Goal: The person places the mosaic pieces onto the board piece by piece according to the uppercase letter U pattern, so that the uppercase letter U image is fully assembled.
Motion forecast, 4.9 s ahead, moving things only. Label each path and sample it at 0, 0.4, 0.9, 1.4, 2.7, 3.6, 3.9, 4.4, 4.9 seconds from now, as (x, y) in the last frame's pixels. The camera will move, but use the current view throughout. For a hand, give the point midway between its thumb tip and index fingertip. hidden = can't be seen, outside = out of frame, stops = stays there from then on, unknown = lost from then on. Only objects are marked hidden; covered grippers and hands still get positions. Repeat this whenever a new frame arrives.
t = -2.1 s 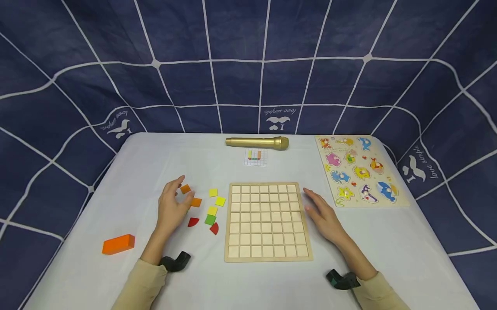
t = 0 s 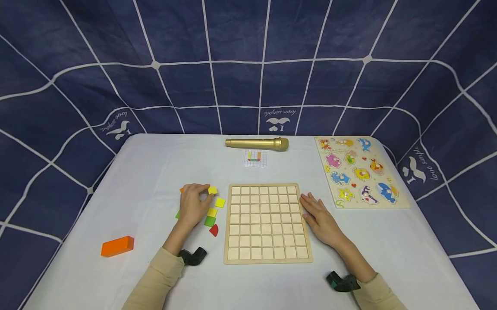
yellow square tile: (213, 190) (233, 190) (244, 197) stops
left hand: (207, 192) (228, 191) (239, 198) (240, 200) (213, 200) stops

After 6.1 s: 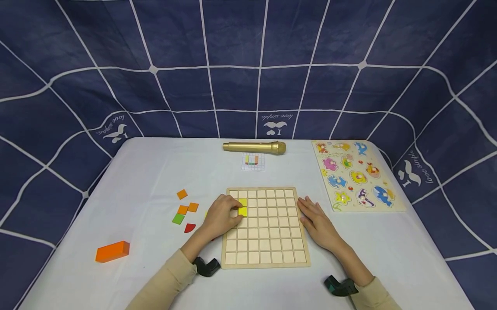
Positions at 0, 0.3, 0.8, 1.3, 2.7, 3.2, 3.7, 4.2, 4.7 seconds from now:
yellow square tile: (210, 214) (210, 214) (210, 214) (210, 214) (208, 215) (209, 215) (211, 212) (225, 209) (241, 219)
left hand: (239, 215) (239, 214) (225, 209) (203, 212) (206, 217) (206, 218) (209, 216) (223, 213) (241, 223)

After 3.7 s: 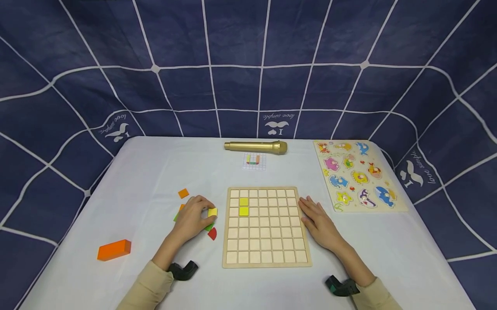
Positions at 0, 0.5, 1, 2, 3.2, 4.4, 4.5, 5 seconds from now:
yellow square tile: (212, 212) (226, 209) (243, 219) stops
red quarter-circle tile: (191, 227) (191, 227) (191, 227) hidden (191, 227) (195, 226) (198, 225) (230, 226)
left hand: (210, 215) (224, 212) (242, 222) (220, 217) (188, 229) (192, 229) (195, 228) (228, 229)

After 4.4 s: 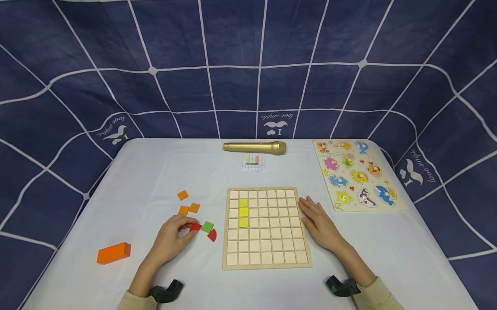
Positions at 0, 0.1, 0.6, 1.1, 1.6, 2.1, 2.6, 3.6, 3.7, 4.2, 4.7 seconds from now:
red quarter-circle tile: (195, 227) (198, 227) (229, 227) (242, 232) stops
green square tile: (179, 220) (179, 220) (179, 220) (179, 220) (179, 220) (179, 220) (179, 220) (180, 220) (180, 220) (182, 221) (193, 217)
left hand: (192, 231) (195, 230) (228, 231) (241, 235) (241, 236) (237, 232) (179, 214) (175, 223) (174, 223) (174, 225) (187, 223)

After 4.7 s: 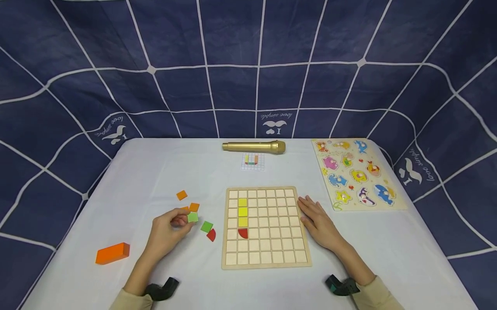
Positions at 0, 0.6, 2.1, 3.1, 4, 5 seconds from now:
green square tile: (193, 217) (244, 226) (254, 233) stops
green square tile: (207, 227) (207, 227) (207, 227) (207, 227) (208, 226) (222, 221)
left hand: (186, 223) (239, 231) (204, 224) (202, 230) (202, 229) (219, 226)

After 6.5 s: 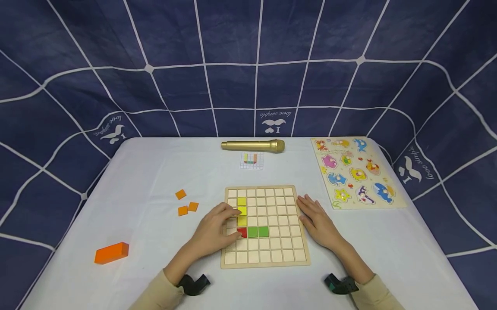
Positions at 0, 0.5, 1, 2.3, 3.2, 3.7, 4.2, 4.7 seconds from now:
red quarter-circle tile: (211, 236) (211, 236) (211, 236) (215, 228) (274, 229) stops
left hand: (237, 227) (209, 234) (209, 239) (213, 233) (274, 234) (275, 235) (261, 225) (188, 204)

